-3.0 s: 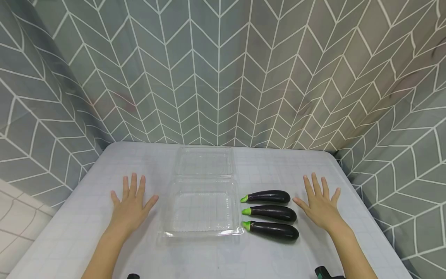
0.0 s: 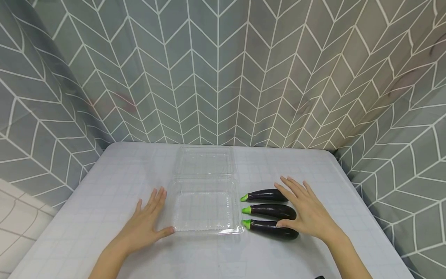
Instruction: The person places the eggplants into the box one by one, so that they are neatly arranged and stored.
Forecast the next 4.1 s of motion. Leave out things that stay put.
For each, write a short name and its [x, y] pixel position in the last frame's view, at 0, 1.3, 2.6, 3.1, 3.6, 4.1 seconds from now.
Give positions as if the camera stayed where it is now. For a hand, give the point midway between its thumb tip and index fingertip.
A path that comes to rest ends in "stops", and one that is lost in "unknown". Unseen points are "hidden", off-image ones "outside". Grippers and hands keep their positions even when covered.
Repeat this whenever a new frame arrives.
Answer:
dark purple eggplant: [272, 229] [272, 228] [277, 214] [272, 201] [266, 194] [260, 189]
right hand: [276, 207] [279, 233] [287, 219] [281, 207] [275, 200] [269, 193]

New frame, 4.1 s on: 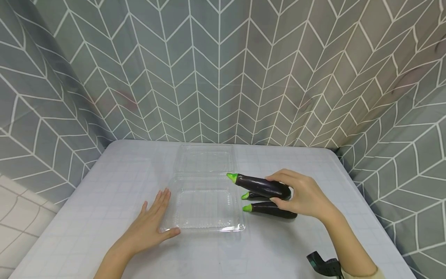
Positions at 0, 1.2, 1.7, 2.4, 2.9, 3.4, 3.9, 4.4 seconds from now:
dark purple eggplant: [261, 187] [241, 179] [232, 179] [221, 181] [210, 186] [204, 190] [204, 192] [205, 195]
right hand: [270, 191] [249, 183] [240, 183] [229, 184] [218, 189] [211, 193] stops

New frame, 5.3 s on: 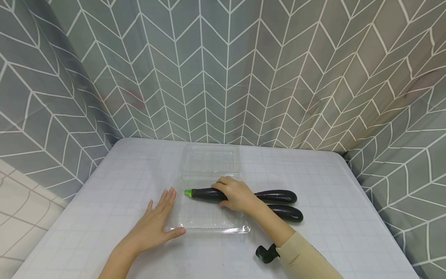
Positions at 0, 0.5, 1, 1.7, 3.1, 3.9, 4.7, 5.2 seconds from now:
right hand: [213, 198] [215, 196] [220, 197] [235, 197] [274, 198] [283, 199] [284, 211] [284, 217]

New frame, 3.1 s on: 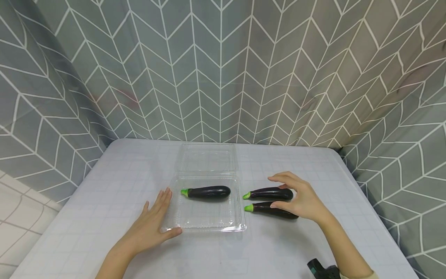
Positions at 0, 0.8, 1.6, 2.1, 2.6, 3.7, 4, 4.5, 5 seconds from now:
dark purple eggplant: [272, 209] [272, 209] [272, 209] [273, 208] [274, 205] [270, 187] [265, 184] [251, 179] [236, 177]
right hand: [270, 195] [279, 196] [281, 208] [280, 213] [283, 211] [279, 193] [274, 190] [260, 184] [245, 181]

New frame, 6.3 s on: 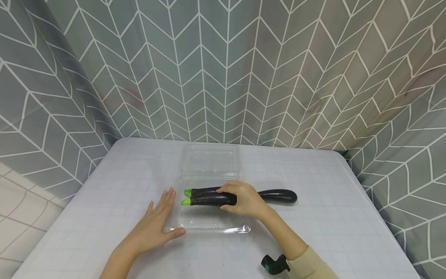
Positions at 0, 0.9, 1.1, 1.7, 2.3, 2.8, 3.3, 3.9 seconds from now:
right hand: [218, 202] [215, 209] [215, 209] [219, 202] [232, 201] [252, 199] [270, 197] [282, 196]

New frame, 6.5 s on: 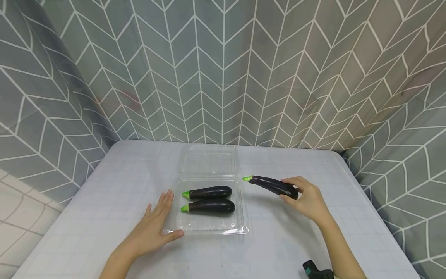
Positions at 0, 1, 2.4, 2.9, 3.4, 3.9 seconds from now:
dark purple eggplant: [273, 185] [257, 179] [229, 187] [214, 196] [207, 211] [206, 214]
right hand: [281, 191] [267, 184] [238, 190] [223, 199] [215, 213] [214, 220]

